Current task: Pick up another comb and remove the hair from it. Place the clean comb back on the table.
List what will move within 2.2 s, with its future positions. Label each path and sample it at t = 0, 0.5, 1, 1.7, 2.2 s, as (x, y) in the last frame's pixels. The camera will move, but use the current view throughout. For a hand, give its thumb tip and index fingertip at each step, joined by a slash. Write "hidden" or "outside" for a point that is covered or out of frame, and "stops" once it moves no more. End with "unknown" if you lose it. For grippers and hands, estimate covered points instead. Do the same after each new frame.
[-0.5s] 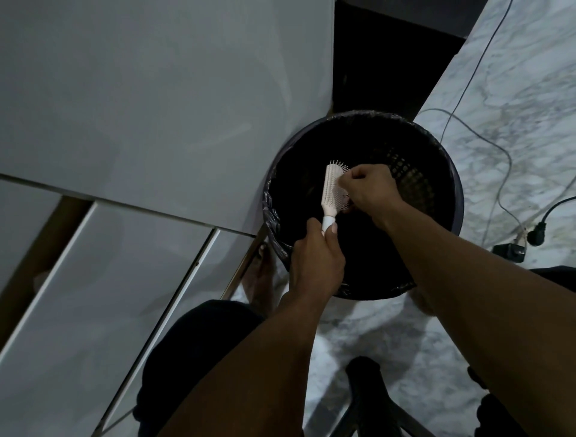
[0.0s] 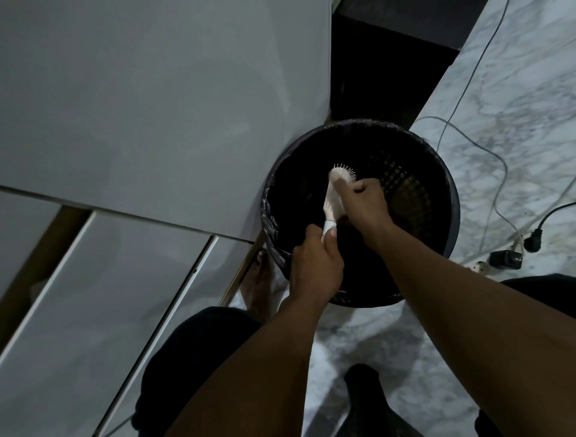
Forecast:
left hand: (331, 228)/(327, 241) (326, 227)/(319, 244) (326, 235)/(312, 249) unknown
right hand: (332, 171)/(345, 187) (365, 169)/(360, 198) (376, 189)/(385, 173) unknown

